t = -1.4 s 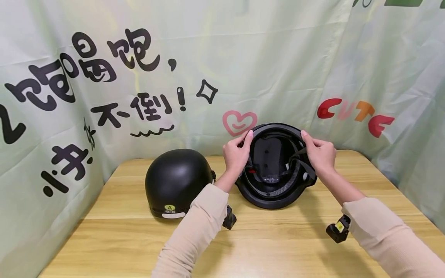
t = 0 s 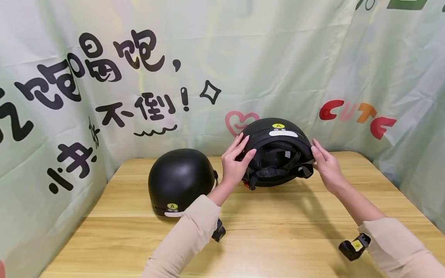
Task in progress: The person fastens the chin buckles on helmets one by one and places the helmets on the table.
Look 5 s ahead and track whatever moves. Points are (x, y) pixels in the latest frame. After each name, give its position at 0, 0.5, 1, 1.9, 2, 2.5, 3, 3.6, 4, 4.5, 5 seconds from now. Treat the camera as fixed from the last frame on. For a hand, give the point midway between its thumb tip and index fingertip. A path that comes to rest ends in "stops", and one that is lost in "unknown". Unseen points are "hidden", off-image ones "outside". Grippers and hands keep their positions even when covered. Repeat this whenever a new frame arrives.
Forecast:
black helmet: (274, 152) (275, 153) (273, 154) (270, 179) (270, 182) (269, 195) (269, 198) (268, 197) (269, 196) (271, 192) (272, 190)
left hand: (256, 144) (247, 140) (248, 147) (245, 180) (244, 183) (243, 200) (243, 202) (243, 202) (246, 201) (249, 198) (251, 196)
right hand: (318, 143) (316, 149) (313, 157) (311, 193) (311, 196) (309, 213) (309, 217) (307, 216) (306, 213) (307, 208) (307, 204)

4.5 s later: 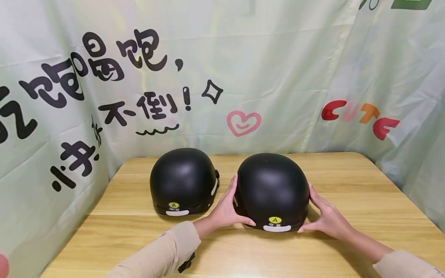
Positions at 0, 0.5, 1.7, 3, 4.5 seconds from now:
black helmet: (272, 192) (273, 190) (276, 183) (278, 178) (278, 178)
left hand: (250, 198) (252, 196) (256, 190) (256, 174) (187, 164)
right hand: (308, 209) (309, 204) (310, 194) (316, 185) (246, 179)

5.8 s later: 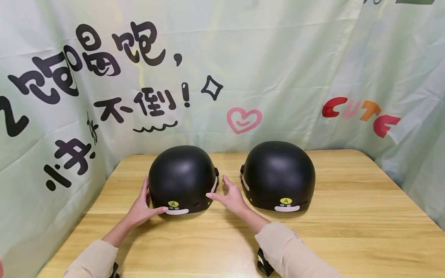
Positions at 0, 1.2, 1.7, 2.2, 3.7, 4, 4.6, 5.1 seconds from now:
black helmet: (182, 180) (183, 180) (183, 181) (184, 179) (180, 170) (179, 166) (177, 159) (176, 160)
left hand: (159, 192) (159, 194) (159, 196) (158, 193) (145, 177) (143, 174) (142, 169) (141, 165)
right hand: (219, 184) (210, 190) (212, 191) (214, 189) (214, 182) (213, 178) (210, 173) (213, 171)

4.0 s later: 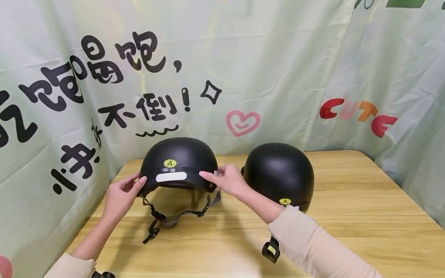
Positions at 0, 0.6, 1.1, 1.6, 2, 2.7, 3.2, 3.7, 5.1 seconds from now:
black helmet: (179, 168) (177, 161) (176, 162) (175, 162) (175, 162) (177, 164) (183, 171) (185, 172) (187, 174)
left hand: (145, 177) (145, 172) (143, 168) (144, 168) (144, 165) (147, 161) (152, 160) (155, 158) (157, 164)
right hand: (213, 179) (210, 174) (213, 172) (212, 165) (213, 163) (218, 161) stops

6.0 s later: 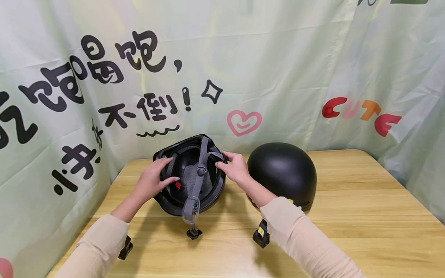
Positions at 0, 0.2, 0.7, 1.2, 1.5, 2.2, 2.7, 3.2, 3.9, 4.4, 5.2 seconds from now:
left hand: (177, 170) (181, 176) (183, 187) (183, 189) (182, 189) (183, 182) (182, 176) (184, 173) stops
right hand: (222, 157) (222, 156) (218, 154) (218, 154) (219, 154) (220, 158) (224, 159) (208, 165) (190, 227) (184, 237) (185, 240)

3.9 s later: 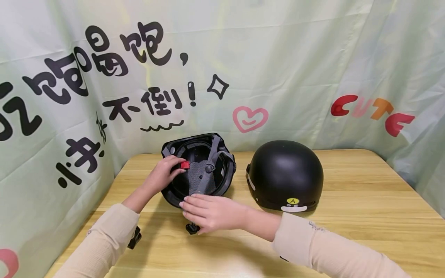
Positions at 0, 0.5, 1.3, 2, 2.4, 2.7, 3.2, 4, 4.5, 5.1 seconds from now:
right hand: (193, 224) (187, 234) (189, 236) (189, 240) (186, 233) (187, 218) (195, 188) (202, 170) (203, 167) (202, 165)

